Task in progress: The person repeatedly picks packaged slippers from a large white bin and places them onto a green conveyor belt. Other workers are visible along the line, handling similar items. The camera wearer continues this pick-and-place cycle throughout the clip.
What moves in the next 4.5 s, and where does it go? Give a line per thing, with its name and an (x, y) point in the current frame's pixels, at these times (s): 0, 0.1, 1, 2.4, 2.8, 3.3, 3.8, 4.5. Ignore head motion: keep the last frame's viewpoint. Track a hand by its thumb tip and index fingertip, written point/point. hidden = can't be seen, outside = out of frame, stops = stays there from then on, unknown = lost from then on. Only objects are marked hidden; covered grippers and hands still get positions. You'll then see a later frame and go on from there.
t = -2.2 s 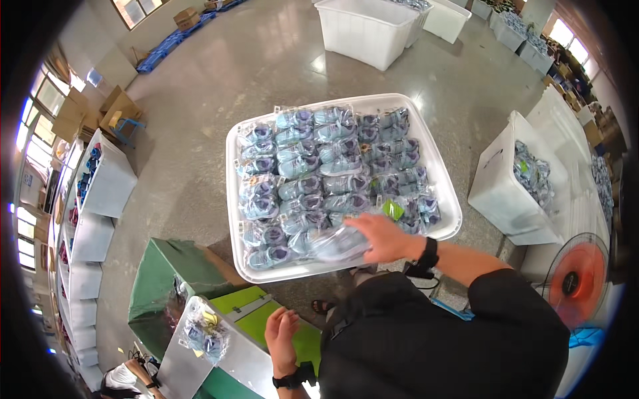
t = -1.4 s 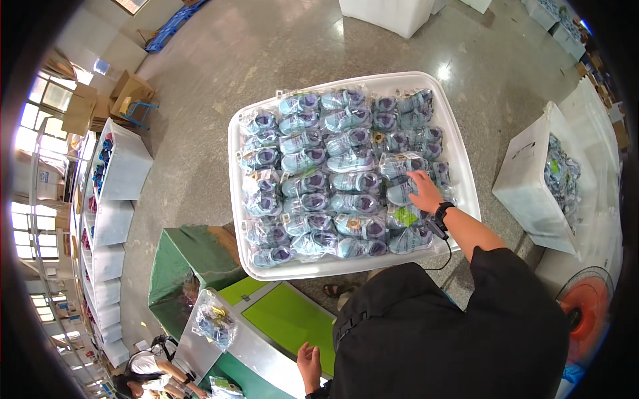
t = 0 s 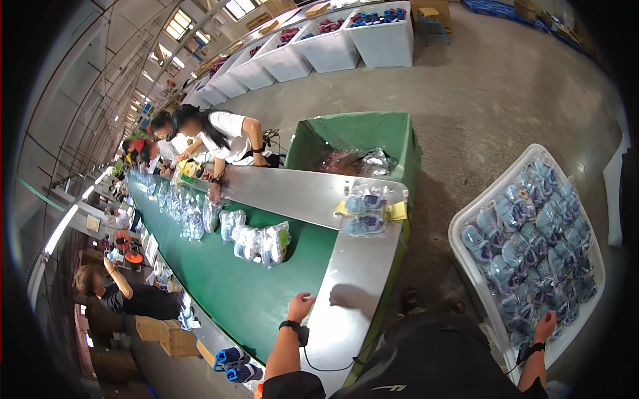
bagged pair of light blue shoes: (274, 242) (274, 242) (286, 246) (378, 260) (433, 269) (532, 288) (564, 289) (571, 282)
left hand: (315, 298)/(309, 295) (304, 292)/(299, 290) (312, 252)/(300, 250) (350, 264)/(369, 261) (395, 281)/(413, 277) (480, 278)/(490, 275) (530, 290)/(528, 290) (528, 289)/(527, 286)
right hand: (546, 316)/(549, 312) (542, 312)/(545, 308) (511, 329)/(514, 326) (433, 285)/(438, 262) (446, 289)/(458, 261) (534, 297)/(523, 286) (535, 317)/(547, 292) (551, 301)/(564, 278)

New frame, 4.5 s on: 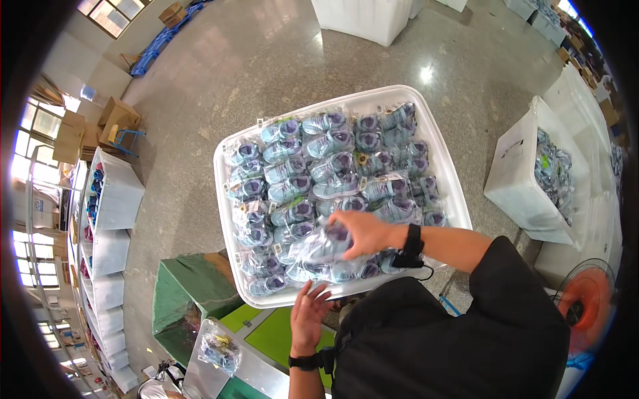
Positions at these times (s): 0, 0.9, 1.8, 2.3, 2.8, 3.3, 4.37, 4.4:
bagged pair of light blue shoes: (324, 242) (384, 154) stops
bagged pair of light blue shoes: outside outside outside outside outside (260, 389) (278, 378) (277, 377)
left hand: (304, 299)/(311, 283) (298, 368)/(300, 362) (303, 373)/(304, 370) (280, 383)/(280, 380) outside/(273, 398) outside (286, 391)/(281, 396) (284, 391)/(281, 397)
right hand: (346, 255)/(332, 222) (376, 178)/(368, 165) (380, 218)/(375, 205) (372, 246)/(365, 239) (354, 263)/(348, 257) (360, 284)/(358, 275) (360, 289)/(358, 282) (358, 289)/(357, 281)

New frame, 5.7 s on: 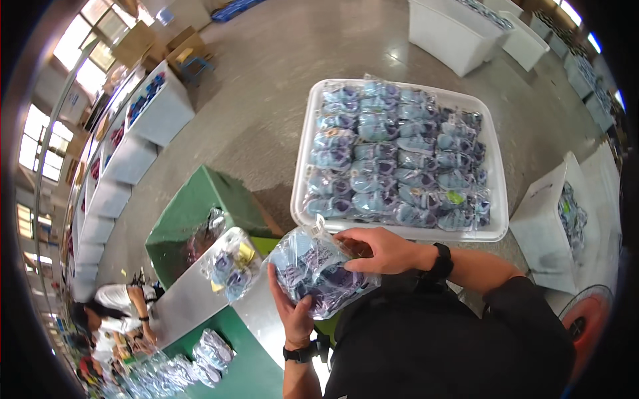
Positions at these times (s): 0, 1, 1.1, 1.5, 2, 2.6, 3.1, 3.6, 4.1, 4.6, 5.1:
bagged pair of light blue shoes: (318, 269) (445, 145) (444, 143) (449, 139) (455, 102) (454, 108) stops
bagged pair of light blue shoes: (215, 349) (215, 349) (215, 349) (215, 349) (215, 349) (215, 349) (215, 349) (215, 349) (236, 336) (246, 329) (260, 328)
left hand: (310, 298)/(274, 263) (412, 167)/(390, 161) (414, 165)/(392, 160) (410, 187)/(394, 178) (351, 298)/(340, 294) (335, 323)/(328, 320) (323, 312)/(317, 310) (283, 321)/(276, 317) (238, 344)/(232, 351) (251, 336)/(254, 341) (274, 341)/(263, 344)
right hand: (350, 268)/(338, 242) (443, 191)/(437, 154) (444, 183)/(437, 154) (457, 163)/(452, 147) (471, 117)/(465, 106) (441, 127)/(441, 115) (449, 202)/(447, 199) (436, 239)/(434, 232) (433, 240)/(431, 237) (410, 253)/(409, 250) (425, 249)/(423, 246)

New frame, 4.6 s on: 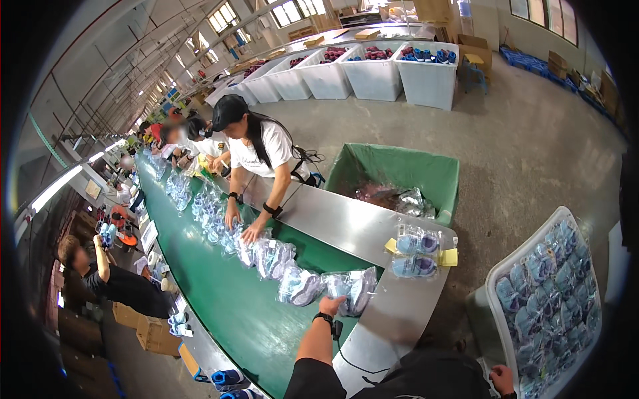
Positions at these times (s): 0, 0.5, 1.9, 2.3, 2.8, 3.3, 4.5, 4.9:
bagged pair of light blue shoes: (349, 289) (378, 309) (577, 357) hidden hidden (592, 336) hidden hidden
bagged pair of light blue shoes: (301, 285) (301, 285) (301, 285) (301, 285) (301, 285) (301, 285) (301, 285) (337, 306)
left hand: (344, 296)/(337, 300) (365, 325)/(356, 317) (554, 351)/(563, 311) (547, 342)/(550, 328) (468, 358)/(461, 348) (476, 352)/(467, 344) (399, 309)/(393, 298) (322, 301)/(307, 296)
right hand: (493, 374)/(494, 372) (494, 383)/(494, 379) (572, 345)/(571, 334) unknown

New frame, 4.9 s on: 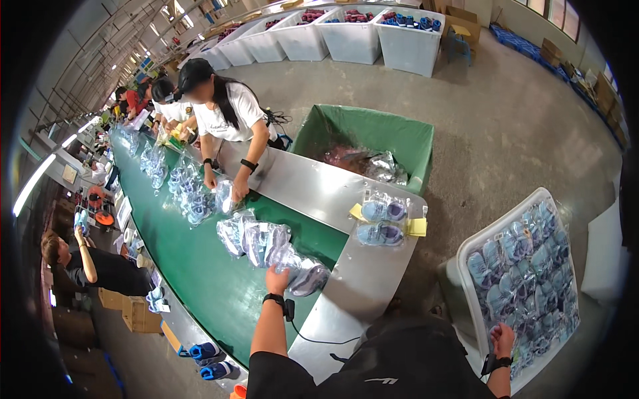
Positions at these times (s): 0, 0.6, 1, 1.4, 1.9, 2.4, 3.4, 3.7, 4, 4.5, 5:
bagged pair of light blue shoes: (303, 273) (323, 286) (324, 291) (368, 287) (464, 310) (534, 350) (545, 343) stops
left hand: (288, 268)/(274, 263) (312, 306)/(301, 296) (321, 303)/(297, 292) (336, 299)/(338, 275) (424, 292)/(437, 272) (518, 323)/(516, 313) (436, 342)/(428, 329) (421, 346)/(412, 335) (406, 349)/(411, 336) (397, 331)/(391, 322) (339, 296)/(331, 288)
right hand: (503, 324)/(501, 325) (487, 328)/(486, 327) (483, 324)/(481, 324) (482, 323)/(481, 322) (502, 314)/(500, 310) (525, 341)/(519, 331) (532, 343)/(529, 346) (533, 343)/(528, 344) (533, 349)/(528, 350) (518, 366)/(514, 366) (504, 346)/(501, 347)

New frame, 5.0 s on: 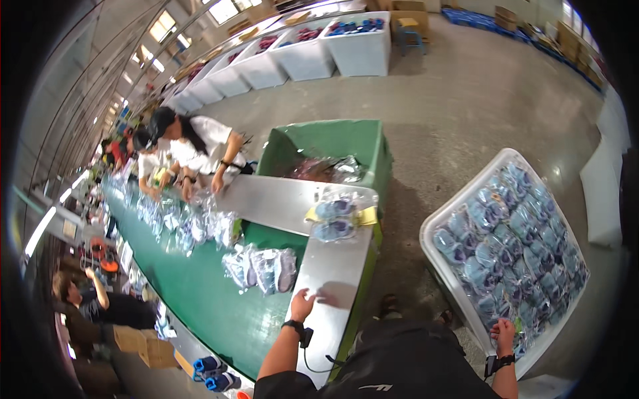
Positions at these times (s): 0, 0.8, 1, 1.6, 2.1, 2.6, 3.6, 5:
bagged pair of light blue shoes: (274, 269) (288, 271) (304, 287) (331, 277) (411, 296) (482, 318) (533, 353) (523, 345)
left hand: (314, 295)/(306, 289) (286, 285)/(271, 279) (288, 297)/(282, 287) (314, 292)/(308, 270) (397, 301)/(402, 267) (494, 314)/(501, 285) (440, 317)/(437, 307) (399, 327)/(395, 318)
right hand: (501, 319)/(498, 321) (474, 336)/(472, 338) (471, 336)/(470, 337) (450, 296)/(451, 292) (443, 297)/(438, 289) (526, 308)/(509, 306) (544, 364)/(545, 357) (499, 358)/(505, 348)

